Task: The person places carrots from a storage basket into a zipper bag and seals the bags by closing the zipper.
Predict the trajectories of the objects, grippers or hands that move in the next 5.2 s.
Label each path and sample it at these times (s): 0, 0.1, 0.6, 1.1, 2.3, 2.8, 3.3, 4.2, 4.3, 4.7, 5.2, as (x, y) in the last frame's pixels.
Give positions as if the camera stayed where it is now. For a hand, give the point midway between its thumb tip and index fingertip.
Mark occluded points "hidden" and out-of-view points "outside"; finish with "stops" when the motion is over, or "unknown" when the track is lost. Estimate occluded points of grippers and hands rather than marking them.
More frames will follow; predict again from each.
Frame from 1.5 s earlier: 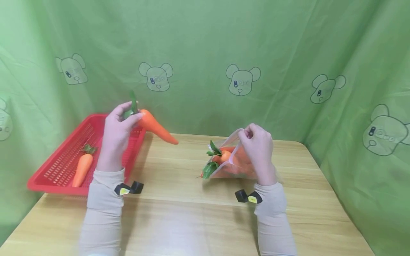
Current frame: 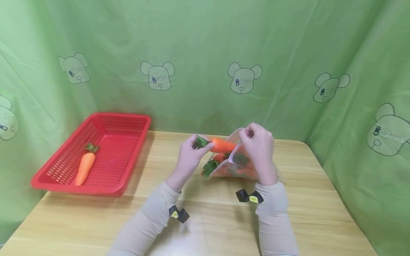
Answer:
orange carrot with green leaves: (224, 146) (223, 154) (226, 157) (223, 158) stops
left hand: (222, 143) (224, 145) (229, 152) (218, 143) (165, 127) (143, 111) (129, 112) (119, 133) (118, 135) (116, 142) (115, 150)

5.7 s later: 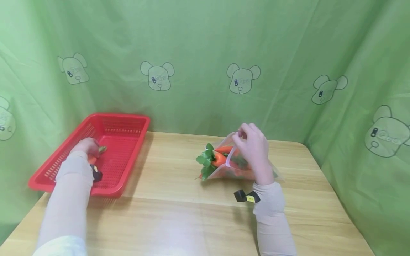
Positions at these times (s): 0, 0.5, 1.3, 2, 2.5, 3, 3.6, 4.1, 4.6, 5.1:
orange carrot with green leaves: (92, 161) (94, 155) (101, 145) (112, 130) (124, 122) (138, 122) (173, 130) (200, 137) (215, 148) (222, 154)
left hand: (113, 151) (111, 140) (109, 123) (113, 109) (120, 102) (132, 102) (164, 113) (191, 124) (209, 138) (215, 148)

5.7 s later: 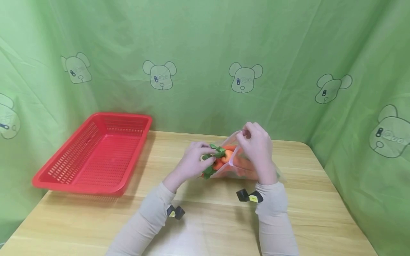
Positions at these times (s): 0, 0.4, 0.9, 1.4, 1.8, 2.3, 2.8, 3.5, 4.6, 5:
clear plastic zipper bag: (238, 161) (239, 161) (240, 159) (239, 159) (239, 158) (228, 152) (229, 146) (220, 137) (219, 131) (229, 130)
left hand: (226, 155) (216, 145) (209, 141) (217, 148) (219, 146) (210, 130) (208, 116) (209, 103) (200, 97) (204, 106)
right hand: (253, 135) (255, 134) (257, 133) (256, 133) (258, 131) (262, 130) (264, 134) (273, 139) (270, 119) (269, 99)

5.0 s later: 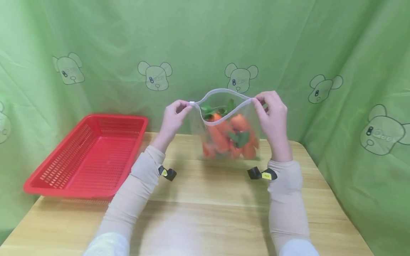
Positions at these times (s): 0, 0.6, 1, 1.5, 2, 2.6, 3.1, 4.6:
clear plastic zipper bag: (227, 130) (219, 133) (212, 135) (215, 132) (215, 125) (214, 143) (212, 152) (212, 159)
left hand: (201, 107) (200, 102) (198, 101) (191, 98) (194, 101) (189, 130) (191, 157) (197, 172)
right hand: (266, 100) (270, 103) (265, 110) (274, 106) (268, 106) (270, 138) (267, 161) (267, 170)

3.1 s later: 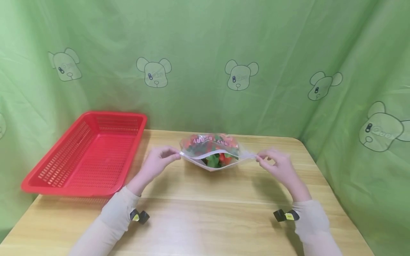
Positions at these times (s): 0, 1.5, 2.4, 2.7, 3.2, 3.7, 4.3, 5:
left hand: (191, 155) (198, 170) (199, 168) (199, 168) (198, 171) (197, 172) (188, 163) (179, 153)
right hand: (267, 158) (267, 167) (216, 184) (203, 182) (202, 171) (201, 171) (211, 164) (236, 162)

